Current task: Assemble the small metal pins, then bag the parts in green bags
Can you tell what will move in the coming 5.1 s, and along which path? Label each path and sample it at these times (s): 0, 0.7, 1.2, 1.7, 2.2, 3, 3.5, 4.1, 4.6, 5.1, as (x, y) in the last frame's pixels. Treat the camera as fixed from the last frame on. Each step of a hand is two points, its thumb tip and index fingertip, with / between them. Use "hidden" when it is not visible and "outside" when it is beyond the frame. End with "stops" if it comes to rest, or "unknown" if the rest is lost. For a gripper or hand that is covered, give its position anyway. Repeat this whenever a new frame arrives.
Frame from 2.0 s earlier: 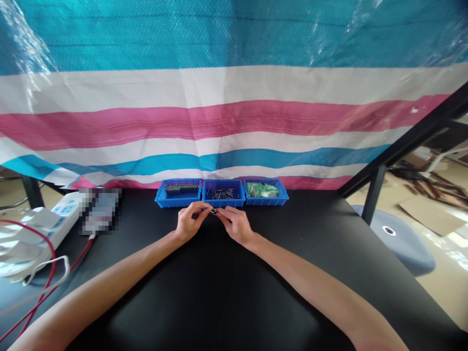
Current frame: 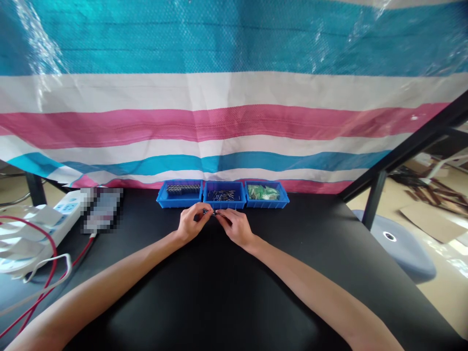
left hand: (210, 213)/(210, 211) (212, 212)/(212, 208) (211, 214)/(213, 212) (208, 211)/(213, 207) (211, 213)/(212, 208) (210, 212)/(213, 209) (207, 211)/(213, 203) (209, 197)/(211, 195) (207, 216)/(207, 215) (206, 214)/(208, 215)

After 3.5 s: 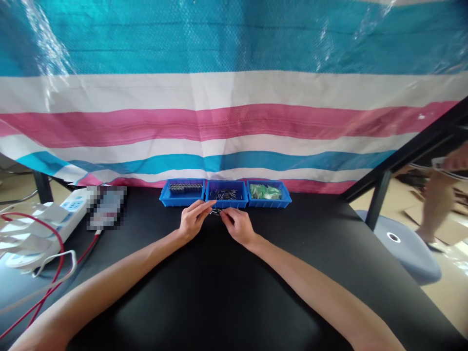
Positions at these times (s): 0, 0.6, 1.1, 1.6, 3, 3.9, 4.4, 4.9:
left hand: (210, 209)/(215, 201) (212, 195)/(214, 193) (210, 215)/(210, 213) (208, 212)/(210, 214) (212, 207)/(217, 202) (216, 211)/(218, 205) stops

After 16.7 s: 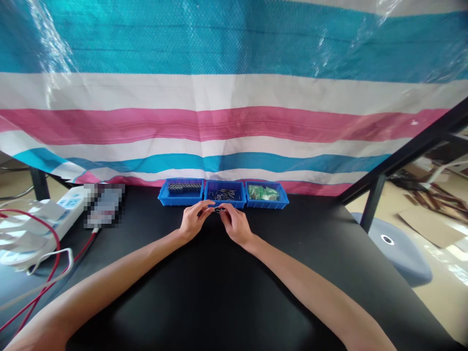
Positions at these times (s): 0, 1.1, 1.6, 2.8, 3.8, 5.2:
right hand: (222, 212)/(218, 208) (220, 214)/(218, 220) (219, 215)/(216, 219) (221, 214)/(217, 214) stops

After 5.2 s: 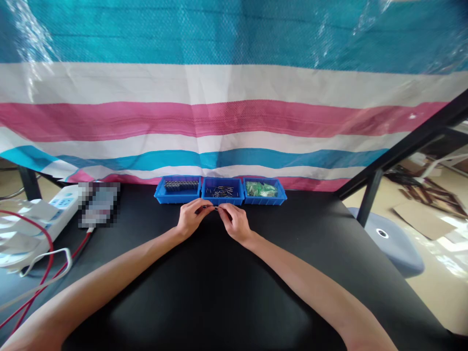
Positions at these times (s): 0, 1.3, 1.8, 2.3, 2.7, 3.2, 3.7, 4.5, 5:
right hand: (221, 210)/(216, 209) (221, 210)/(216, 203) (216, 214)/(212, 214) (221, 209)/(218, 213) (216, 214)/(214, 215) (231, 198)/(225, 203) (222, 212)/(220, 212) (221, 209)/(218, 207) (217, 212)/(215, 209)

